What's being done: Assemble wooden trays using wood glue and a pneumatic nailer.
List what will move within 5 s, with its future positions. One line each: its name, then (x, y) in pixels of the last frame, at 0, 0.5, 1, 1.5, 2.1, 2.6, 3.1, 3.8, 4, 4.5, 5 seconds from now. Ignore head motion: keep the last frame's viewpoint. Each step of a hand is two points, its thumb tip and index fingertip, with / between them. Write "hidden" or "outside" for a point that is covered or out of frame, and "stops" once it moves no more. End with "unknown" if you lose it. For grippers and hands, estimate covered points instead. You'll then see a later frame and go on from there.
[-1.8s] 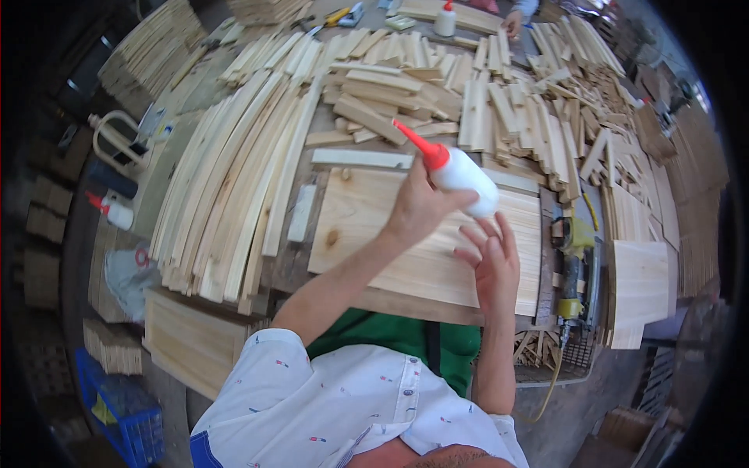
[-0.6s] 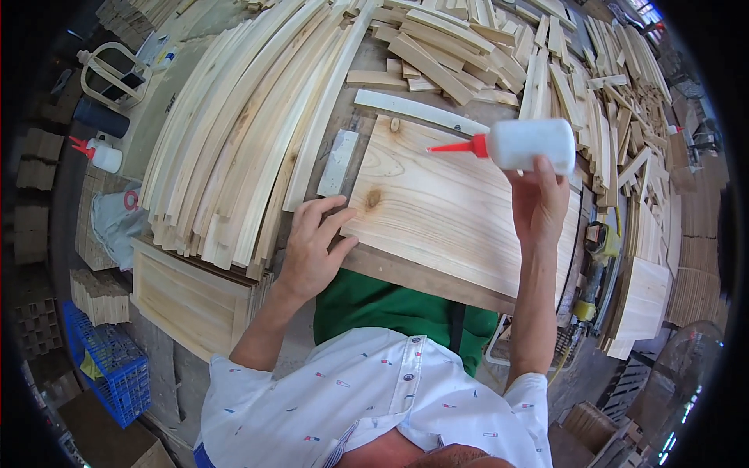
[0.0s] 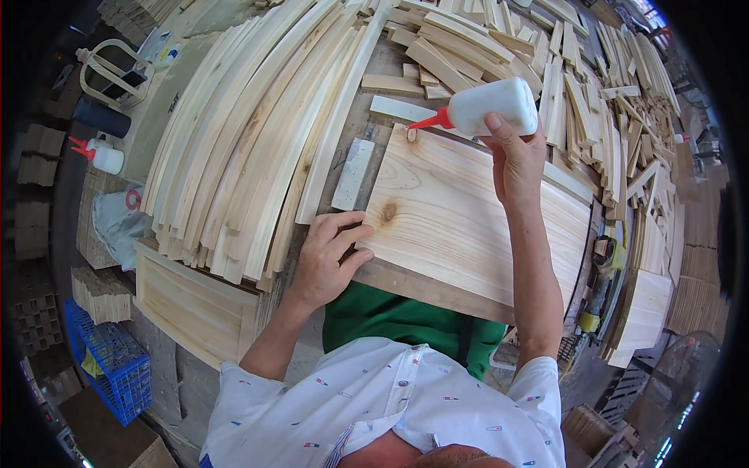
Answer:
white glue bottle with red nozzle: (486, 109) (473, 104) (474, 104) (540, 144) (612, 212) (628, 229) (627, 245) (609, 327) (609, 294) (475, 113) (456, 181)
right hand: (489, 115)/(507, 94) (476, 107)/(494, 85) (474, 108)/(492, 85) (545, 146)/(560, 129) (617, 215)/(627, 207) (633, 229)/(641, 229) (630, 244)/(640, 243) (614, 327)/(625, 319) (614, 300)/(623, 281) (470, 112)/(495, 93) (452, 186)/(480, 153)

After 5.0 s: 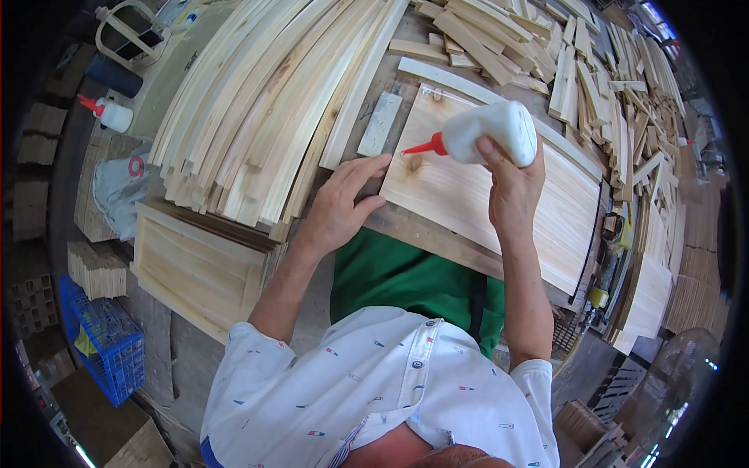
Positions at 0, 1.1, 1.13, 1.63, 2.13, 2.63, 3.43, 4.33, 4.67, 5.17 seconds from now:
white glue bottle with red nozzle: (482, 136) (511, 222) (517, 226) (565, 266) (595, 307) (615, 326) (547, 102) (554, 96) stops
long pale wooden strip: (365, 70) (365, 70) (365, 70) (365, 70) (365, 70) (365, 70) (365, 70) (361, 42) (378, 59) (517, 184)
left hand: (377, 201)/(387, 158) (372, 195)/(385, 155) (371, 195)/(384, 156) (363, 193)/(375, 156) (353, 191)/(364, 155) (326, 178)/(342, 142) (294, 117)/(290, 94) (356, 50)/(350, 45) (356, 80)/(356, 75) (410, 194)/(414, 185)
right hand: (481, 137)/(504, 113) (495, 235)/(535, 197) (502, 239)/(541, 203) (557, 277)/(588, 251) (597, 316)/(615, 302) (620, 334)/(631, 322) (552, 101)/(551, 95) (530, 185)/(532, 171) (533, 189)/(527, 176) (595, 192)/(581, 174)

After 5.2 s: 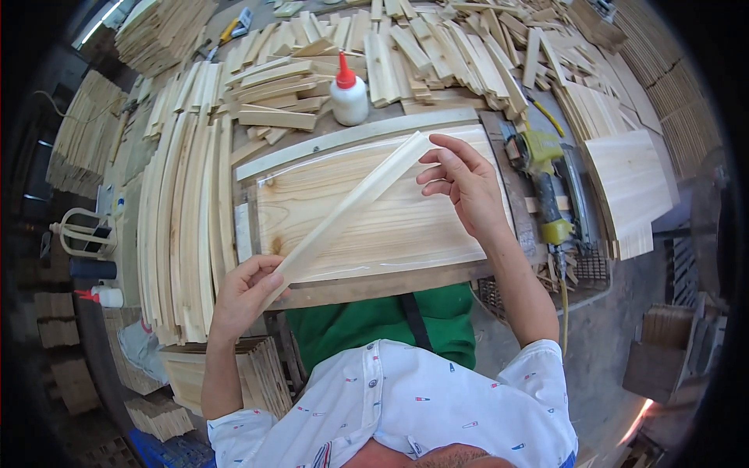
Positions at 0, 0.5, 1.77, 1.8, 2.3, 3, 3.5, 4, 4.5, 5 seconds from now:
long pale wooden strip: (345, 212) (367, 212) (374, 145) (383, 144) (369, 148) (367, 149) (371, 144) (355, 144) (357, 145) (372, 142)
olive green pneumatic nailer: (543, 178) (543, 178) (569, 182) (586, 185) (536, 132) (534, 133) (532, 132) (349, 148) (281, 157) (350, 141)
left hand: (276, 275)/(283, 264) (333, 241)/(330, 223) (378, 150)/(379, 141) (380, 150)/(382, 141) (379, 152)/(383, 139) (377, 153)/(380, 138) (268, 185)/(266, 174) (258, 184)/(256, 182) stops
right hand: (446, 146)/(428, 139) (490, 164)/(482, 151) (556, 175)/(567, 159) (562, 170)/(571, 160) (527, 124)/(533, 131) (524, 125)/(531, 130) (527, 119)/(531, 127) (339, 145)/(357, 147) (266, 164)/(285, 161) (334, 143)/(354, 144)

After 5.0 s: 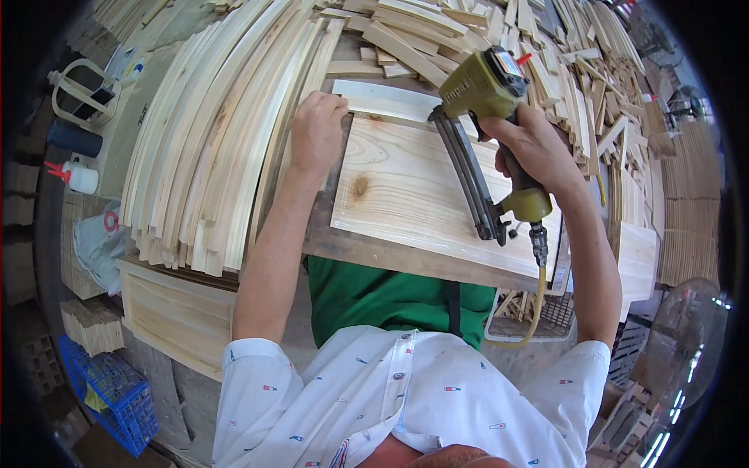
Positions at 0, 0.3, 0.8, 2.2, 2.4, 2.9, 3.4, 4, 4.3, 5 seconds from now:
olive green pneumatic nailer: (497, 129) (548, 158) (560, 169) (553, 170) (555, 170) (557, 166) (588, 197) (598, 249) stops
short wooden strip: (407, 51) (407, 51) (407, 51) (404, 56) (382, 70) (345, 156) (352, 155) (351, 162) stops
short wooden strip: hidden hidden hidden (517, 71) (517, 71) (517, 71) (517, 71) (539, 72) (541, 88) (517, 199)
left hand: (344, 107)/(343, 105) (340, 107)/(338, 105) (336, 108)/(334, 104) (420, 58)/(381, 35) (394, 87)/(363, 60) (348, 180)/(337, 154) (361, 172)/(350, 145) (550, 99)/(531, 76) (536, 114)/(522, 92) (518, 213)/(515, 180)
right hand: (487, 123)/(491, 132) (543, 151)/(542, 160) (557, 162)/(554, 173) (549, 163)/(552, 167) (551, 162)/(553, 167) (555, 159)/(557, 168) (585, 192)/(581, 194) (597, 245)/(595, 243) stops

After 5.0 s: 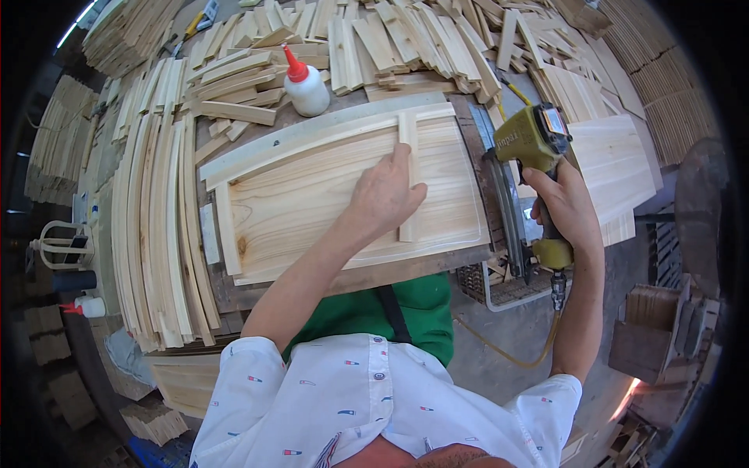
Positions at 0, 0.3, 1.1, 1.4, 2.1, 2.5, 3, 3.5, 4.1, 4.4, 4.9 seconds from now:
olive green pneumatic nailer: (535, 173) (535, 173) (534, 171) (538, 171) (505, 135) (538, 224) (554, 251) (552, 247) (554, 249) (543, 246) (548, 250)
short wooden strip: (407, 173) (457, 179) (468, 174) (466, 172) (464, 173) (465, 175) (458, 170) (456, 178) stops
long tan wooden strip: (192, 219) (192, 219) (192, 219) (192, 219) (192, 219) (192, 219) (192, 219) (192, 219) (166, 211) (177, 205) (280, 202)
left hand: (419, 186)/(401, 154) (463, 190)/(447, 161) (477, 234)/(469, 177) (479, 233)/(470, 170) (480, 232)/(467, 168) (480, 233)/(468, 170) (478, 223)/(470, 179) (203, 176)/(191, 170) (169, 172)/(167, 174) (175, 171)/(185, 168) (282, 226)/(279, 184)
right hand: (529, 171)/(532, 173) (528, 171)/(530, 172) (528, 171)/(530, 172) (532, 169)/(533, 173) (500, 128)/(504, 133) (535, 225)/(537, 221) (551, 242)/(550, 236) (554, 239)/(553, 234) (552, 243)/(551, 239) (545, 241)/(545, 238) (546, 241)/(546, 239)

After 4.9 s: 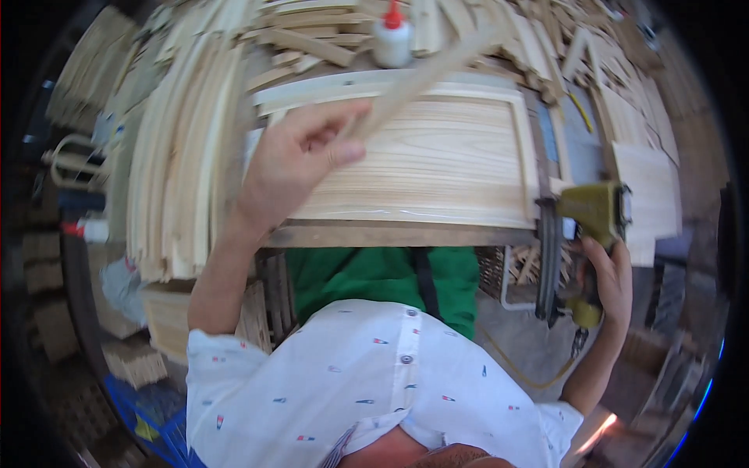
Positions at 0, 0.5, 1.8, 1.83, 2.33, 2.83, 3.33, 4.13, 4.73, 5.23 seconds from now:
olive green pneumatic nailer: (589, 246) (603, 244) (595, 238) stops
long tan wooden strip: (369, 123) (390, 203) (391, 178) (387, 174) (380, 165) (379, 161) (382, 166) (398, 170) (413, 181) (308, 97)
left hand: (353, 155)/(359, 112) (443, 209)/(457, 193) (428, 187)/(441, 168) (432, 187)/(445, 168) (429, 177)/(441, 158) (428, 167)/(432, 161) (434, 176)/(436, 165) (425, 180)/(441, 157) (426, 190)/(447, 170) (290, 59)/(289, 56)
right hand: (589, 236)/(587, 236) (605, 232)/(600, 232) (597, 225)/(592, 232) (600, 227)/(595, 233) (600, 224)/(596, 222) (601, 223)/(596, 220) (601, 223)/(596, 224) (590, 226)/(589, 227) stops

